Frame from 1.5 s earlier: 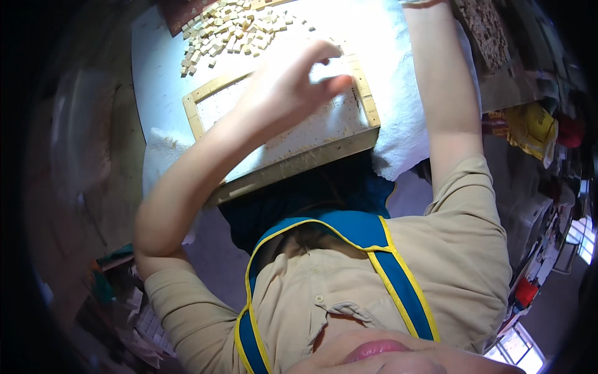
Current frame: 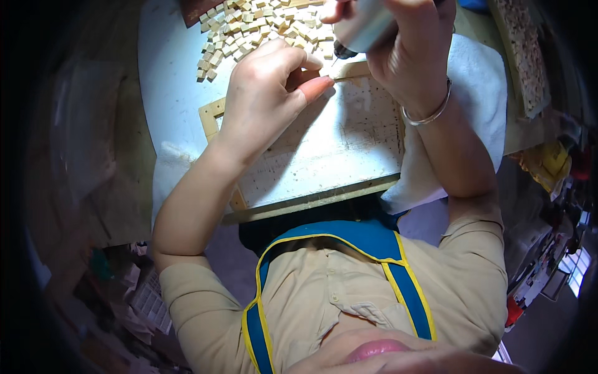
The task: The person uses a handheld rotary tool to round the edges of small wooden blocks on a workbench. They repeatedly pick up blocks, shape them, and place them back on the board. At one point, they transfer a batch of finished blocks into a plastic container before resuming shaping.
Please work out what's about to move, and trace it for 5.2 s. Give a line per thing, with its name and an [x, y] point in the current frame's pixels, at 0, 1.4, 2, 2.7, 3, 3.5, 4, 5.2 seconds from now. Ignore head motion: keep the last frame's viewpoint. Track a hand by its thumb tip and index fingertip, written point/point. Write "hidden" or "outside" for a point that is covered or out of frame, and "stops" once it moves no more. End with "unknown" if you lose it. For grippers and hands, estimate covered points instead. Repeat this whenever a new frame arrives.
silver handheld rotary tool: [363, 26] [350, 51] [350, 53] [348, 53] [347, 52] [348, 51] [342, 54] [385, 27]
small wooden block: [326, 73] [328, 70] [329, 71] [329, 71] [329, 70] [329, 70] [329, 70] [320, 115]
left hand: [325, 86]/[316, 70] [328, 81]/[316, 74] [330, 80]/[317, 71] [334, 82]/[324, 64] [335, 83]/[326, 65] [334, 83]/[325, 66] [329, 79]/[321, 65] [293, 66]/[298, 53]
right hand: outside [330, 27]/[315, 14] [324, 32]/[309, 31] [328, 26]/[315, 28] [331, 33]/[315, 34] [343, 29]/[321, 36] [326, 29]/outside outside

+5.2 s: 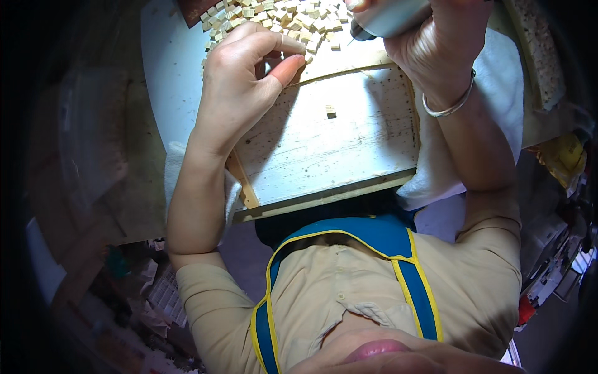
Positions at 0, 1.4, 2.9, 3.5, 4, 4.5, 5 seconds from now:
silver handheld rotary tool: [391, 15] [374, 24] [354, 38] [350, 39] [343, 51] [337, 56] [390, 8]
small wooden block: hidden [309, 55] [332, 65] [332, 64] [333, 64] [342, 109] [349, 154]
left hand: [299, 60]/[304, 47] [306, 58]/[319, 48] [329, 78]/[321, 67] [328, 74]/[327, 56] [329, 75]/[316, 64] [329, 77]/[319, 63] [309, 58]/[304, 42]
right hand: outside outside [320, 15]/[301, 0] [301, 29]/[285, 13] [288, 42]/[279, 16] [328, 18]/outside unknown

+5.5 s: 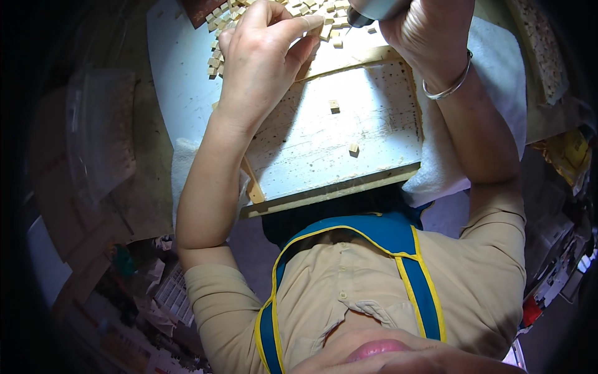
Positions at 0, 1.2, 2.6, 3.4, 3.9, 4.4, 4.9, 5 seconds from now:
silver handheld rotary tool: [376, 7] [357, 28] [344, 35] [333, 49] [380, 3] [372, 7] [357, 22] [355, 23]
small wooden block: hidden [327, 60] [333, 61] [341, 98] [346, 122] stops
left hand: [312, 39]/[320, 24] [326, 73]/[324, 55] [331, 74]/[323, 63] [334, 74]/[323, 62] [341, 87]/[333, 64] [321, 46]/[311, 34] [326, 74]/[319, 61] [330, 77]/[323, 64]
right hand: outside outside [288, 10]/outside [285, 20]/outside unknown

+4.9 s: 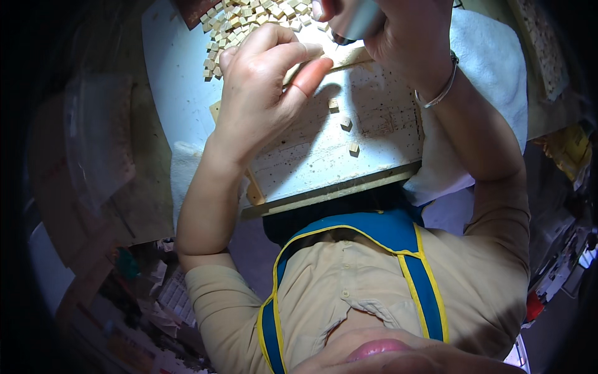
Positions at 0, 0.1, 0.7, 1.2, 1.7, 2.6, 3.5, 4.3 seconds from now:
silver handheld rotary tool: [357, 19] [355, 20] [346, 31] [344, 32] [326, 49] [376, 6] [363, 17] [353, 30]
small wooden block: [326, 55] [327, 60] [332, 60] [333, 60] [342, 78] [357, 114] stops
small wooden block: hidden hidden hidden hidden hidden hidden [322, 59] [334, 63]
left hand: [325, 72]/[317, 60] [329, 76]/[321, 63] [329, 72]/[325, 62] [330, 72]/[322, 62] [331, 73]/[319, 59] [270, 54]/[281, 37] [317, 74]/[314, 57] [329, 77]/[327, 59]
right hand: outside outside outside [287, 4]/outside [286, 13]/outside unknown

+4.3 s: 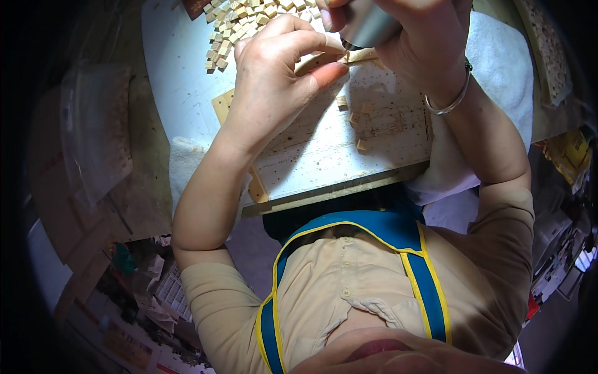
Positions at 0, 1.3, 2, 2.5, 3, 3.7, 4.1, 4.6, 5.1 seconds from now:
silver handheld rotary tool: [369, 25] [350, 47] [397, 2] [394, 7] [385, 10] [363, 28] [359, 30] [361, 29] [366, 28]
small wooden block: [343, 58] [343, 61] [344, 94] stops
small wooden block: hidden hidden hidden [278, 32] [328, 59] [340, 58] stops
left hand: [338, 73]/[336, 53] [340, 71]/[333, 54] [311, 66]/[312, 33] [276, 40]/[271, 24] [324, 66]/[322, 51] [336, 71]/[327, 59] [338, 69]/[326, 59] [338, 69]/[327, 58] [339, 70]/[332, 59]
right hand: outside [338, 39]/outside unknown

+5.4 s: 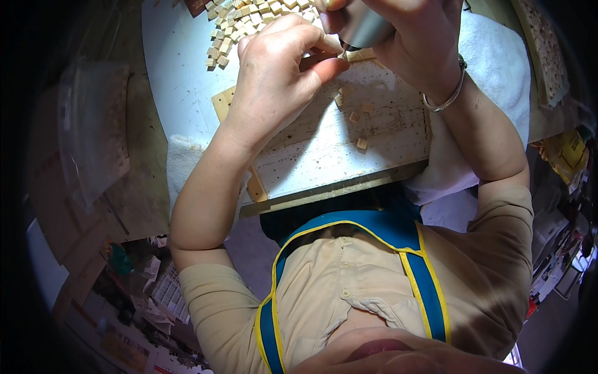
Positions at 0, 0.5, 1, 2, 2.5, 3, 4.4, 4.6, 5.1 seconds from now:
silver handheld rotary tool: [366, 28] [356, 38] outside [399, 8] [395, 8] [380, 17] [356, 36] [353, 36] outside
small wooden block: [343, 56] [352, 74] [361, 95] stops
small wooden block: hidden hidden hidden [309, 46] [317, 48] [343, 57] [343, 54] [343, 55] hidden
left hand: [339, 70]/[330, 58] [339, 66]/[329, 52] [287, 37]/[288, 26] [305, 43]/[304, 29] [318, 53]/[312, 41] [341, 73]/[338, 55] [341, 65]/[329, 50] [341, 65]/[330, 48] [336, 67]/[338, 48]

